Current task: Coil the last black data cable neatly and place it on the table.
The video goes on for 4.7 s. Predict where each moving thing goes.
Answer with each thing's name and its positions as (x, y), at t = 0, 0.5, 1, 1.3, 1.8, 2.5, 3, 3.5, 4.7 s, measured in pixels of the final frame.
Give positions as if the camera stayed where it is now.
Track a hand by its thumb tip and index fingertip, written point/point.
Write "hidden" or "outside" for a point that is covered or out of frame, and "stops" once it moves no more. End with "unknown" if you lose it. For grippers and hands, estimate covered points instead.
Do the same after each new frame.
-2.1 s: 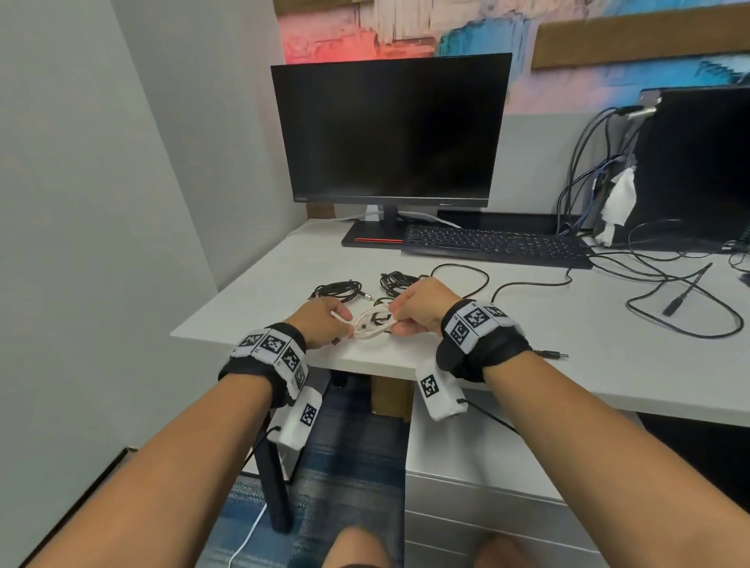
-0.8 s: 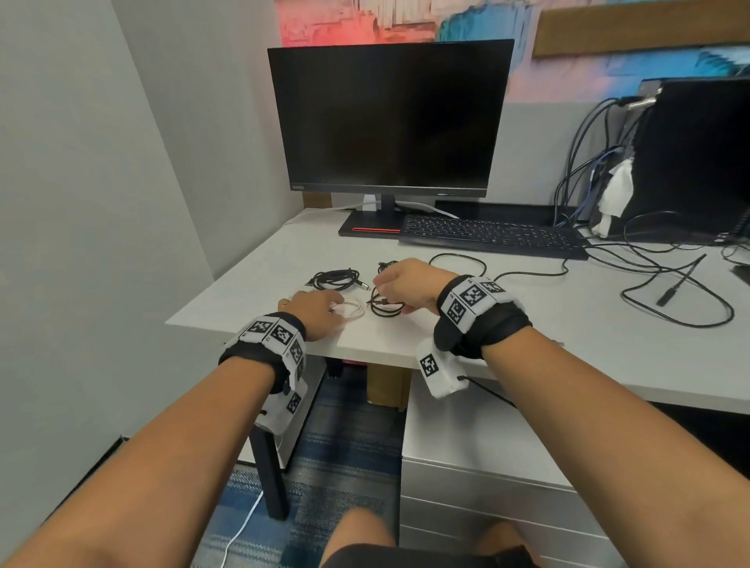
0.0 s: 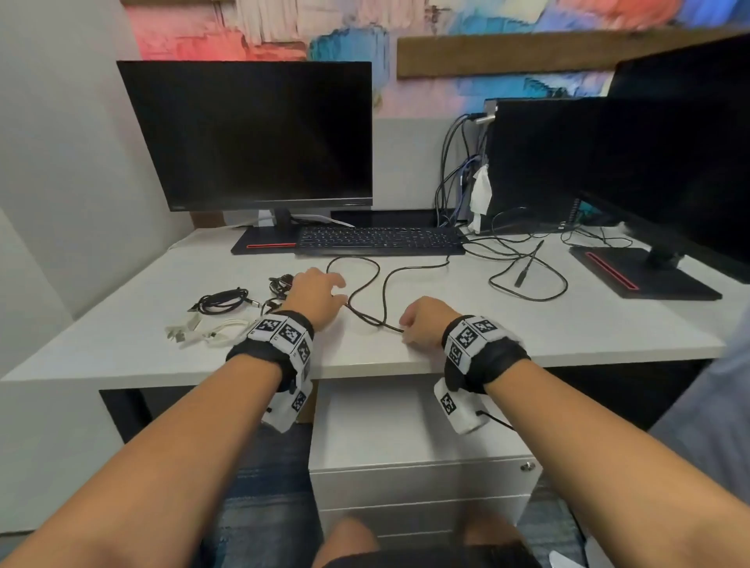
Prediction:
long black data cable: (393, 275) (407, 284) (432, 250) (432, 203) (464, 162) (478, 223) (495, 215) (498, 224) (528, 216)
left hand: (345, 294)/(343, 281) (355, 332)/(356, 336) (376, 256)/(365, 229) (394, 226)/(394, 217) (398, 270)/(401, 277) (426, 271)/(441, 275) (416, 243)/(420, 246) (418, 223)/(432, 236) (416, 300)/(430, 291)
right hand: (408, 332)/(406, 328) (420, 307)/(417, 306) (431, 256)/(429, 260) (438, 211)/(432, 219) (492, 159)/(483, 159) (469, 218)/(455, 221) (481, 220)/(463, 227) (474, 214)/(454, 236) (532, 199)/(522, 203)

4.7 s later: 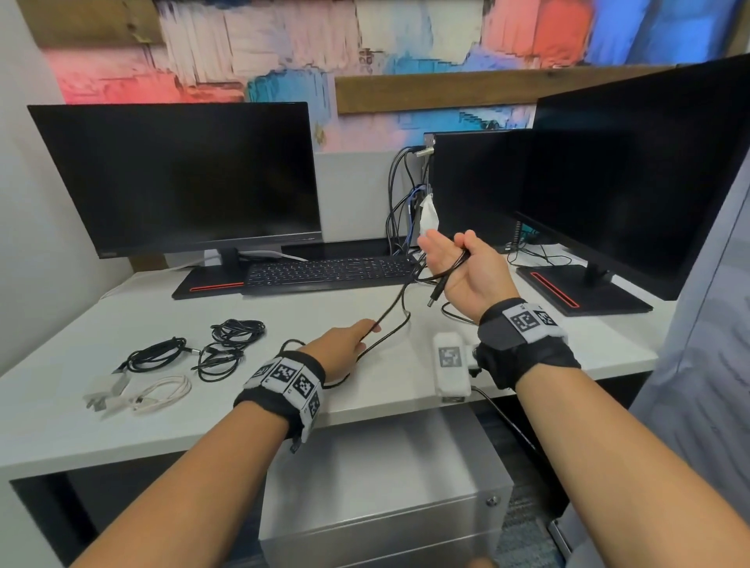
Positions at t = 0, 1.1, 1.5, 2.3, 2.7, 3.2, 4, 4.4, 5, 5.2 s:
long black data cable: (428, 279) (406, 304) (408, 280) (422, 276) (431, 254) (427, 249) (405, 294) (416, 266) (441, 256) (440, 256)
left hand: (363, 340)/(378, 329) (343, 275)/(338, 289) (359, 301)/(355, 317) (303, 269)/(316, 272) (338, 291)/(339, 298) (323, 283)/(326, 295) (321, 248)/(325, 263) (345, 297)/(348, 282) (308, 273)/(308, 282) (327, 285)/(332, 290)
right hand: (465, 234)/(455, 239) (401, 262)/(419, 293) (436, 231)/(445, 266) (446, 244)/(447, 265) (462, 222)/(448, 238) (455, 220)/(442, 238) (412, 260)/(416, 279) (443, 235)/(437, 250) (466, 237)/(461, 240) (460, 234)/(454, 238)

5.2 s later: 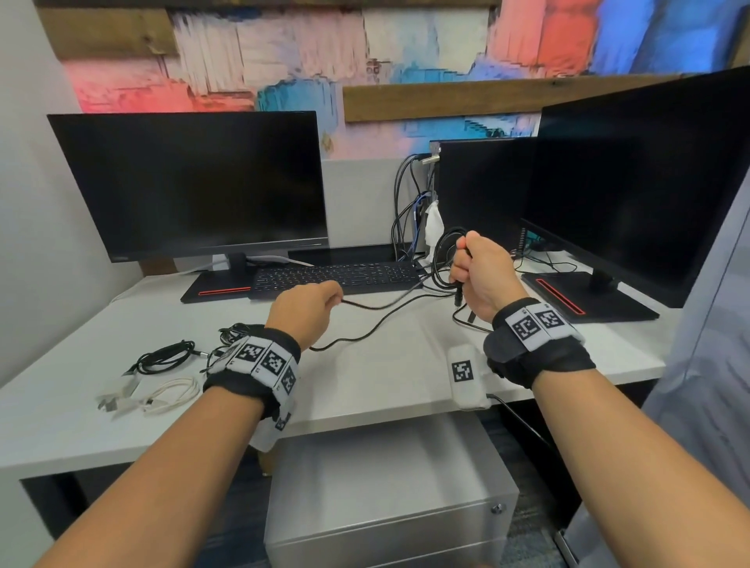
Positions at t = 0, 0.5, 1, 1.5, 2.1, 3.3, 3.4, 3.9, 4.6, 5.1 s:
long black data cable: (445, 262) (427, 287) (407, 293) (417, 282) (399, 289) (412, 282) (415, 272) (454, 258) (459, 270) (413, 293)
left hand: (334, 290)/(338, 295) (388, 282)/(385, 285) (375, 252)/(375, 261) (352, 290)/(353, 300) (395, 297)/(391, 310) (369, 289)/(363, 307) (368, 311)/(365, 326) (357, 323)/(355, 334) (398, 338)/(406, 340) (353, 276)/(358, 281)
right hand: (466, 241)/(460, 245) (437, 250)/(432, 255) (414, 260)/(398, 285) (441, 233)/(447, 262) (429, 256)/(418, 271) (442, 249)/(442, 266) (451, 241)/(451, 257) (501, 228)/(492, 233) (464, 242)/(463, 250) (420, 272)/(420, 302)

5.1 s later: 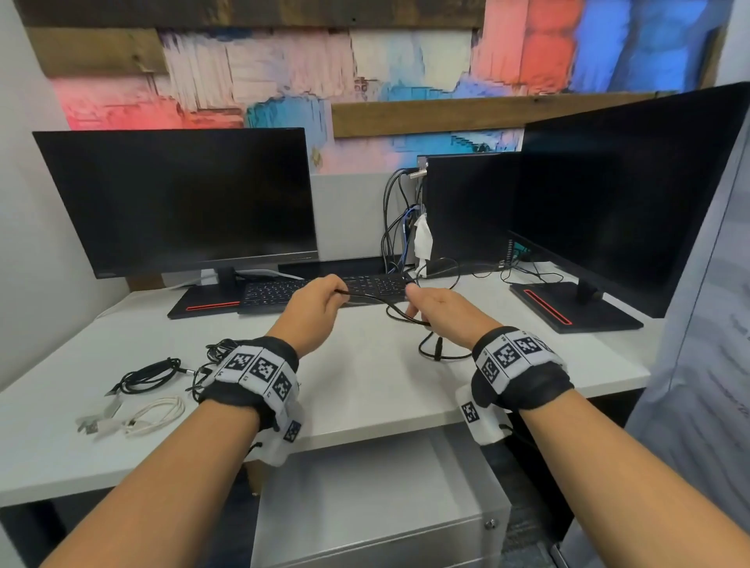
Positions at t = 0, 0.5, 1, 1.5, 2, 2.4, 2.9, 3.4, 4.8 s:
long black data cable: (401, 307) (426, 295) (453, 282) (462, 275) (464, 293) (472, 280) (429, 311) (452, 271) (433, 306)
left hand: (341, 291)/(346, 296) (322, 306)/(335, 314) (349, 365)/(359, 376) (358, 330)/(359, 334) (387, 350)/(395, 352) (371, 289)/(374, 293) (338, 285)/(335, 298) (348, 343)/(367, 328) (327, 256)/(331, 262)
right hand: (407, 286)/(408, 316) (448, 251)/(444, 281) (491, 247)/(473, 252) (456, 254)/(449, 270) (476, 256)/(468, 266) (440, 279)/(441, 291) (431, 270)/(438, 308) (493, 242)/(476, 254) (413, 301)/(429, 329)

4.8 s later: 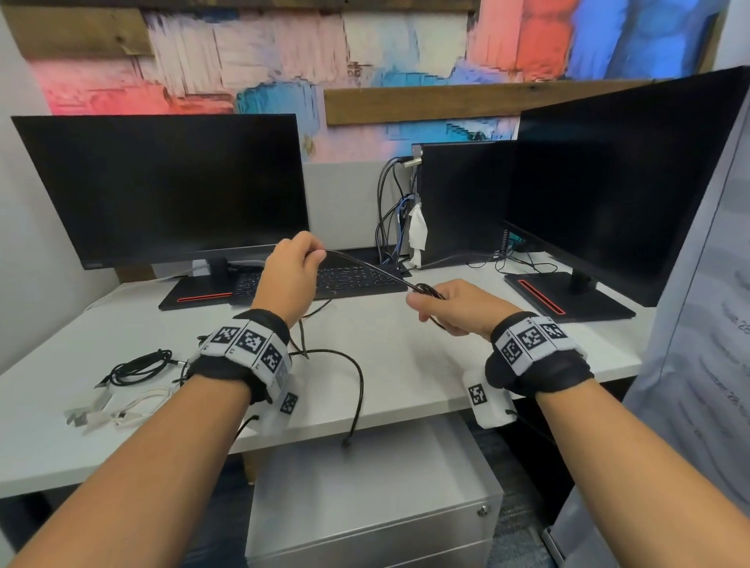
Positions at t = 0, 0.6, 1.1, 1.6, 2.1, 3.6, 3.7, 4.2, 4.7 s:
long black data cable: (427, 295) (443, 257) (461, 258) (480, 247) (416, 279) (439, 239) (439, 235) (386, 280) (375, 292)
left hand: (318, 245)/(323, 251) (348, 321)/(367, 293) (380, 338)/(399, 328) (384, 300)/(395, 298) (345, 257)/(359, 250) (385, 347)/(390, 354) (383, 347)/(388, 351) (329, 268)/(334, 279) (310, 272)/(309, 284)
right hand: (407, 290)/(422, 318) (468, 223)/(449, 240) (481, 220)/(466, 225) (437, 254)/(444, 261) (400, 282)/(421, 307) (450, 199)/(434, 210) (436, 202)/(425, 220) (374, 263)/(385, 294) (366, 247)/(389, 277)

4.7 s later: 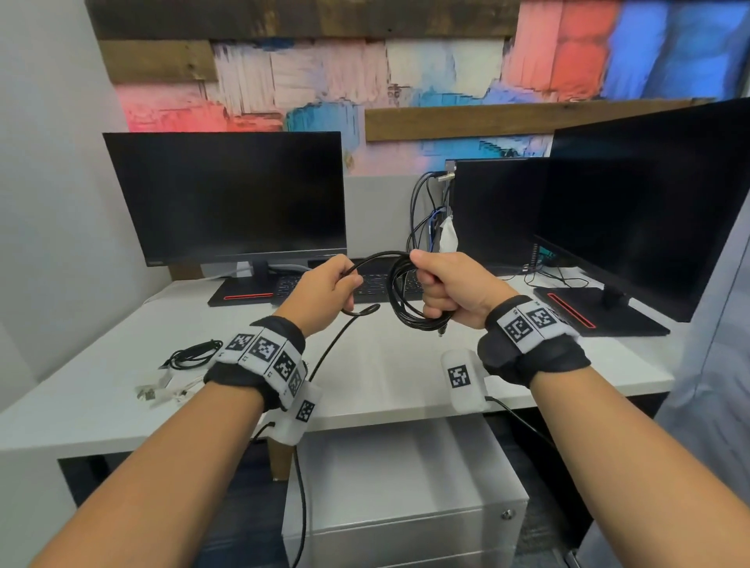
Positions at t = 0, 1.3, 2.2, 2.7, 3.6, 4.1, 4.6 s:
long black data cable: (415, 293) (419, 242) (383, 297) (391, 264) (438, 249) (387, 288) (384, 290)
left hand: (357, 272)/(355, 283) (361, 351)/(366, 352) (324, 262)/(335, 268) (341, 322)/(356, 298) (373, 350)/(381, 355) (323, 271)/(333, 277) (357, 295)/(359, 279)
right hand: (409, 252)/(430, 279) (404, 204)/(395, 229) (363, 278)/(381, 303) (401, 222)/(401, 249) (403, 253)/(403, 263) (364, 308)/(388, 313) (375, 272)/(397, 283)

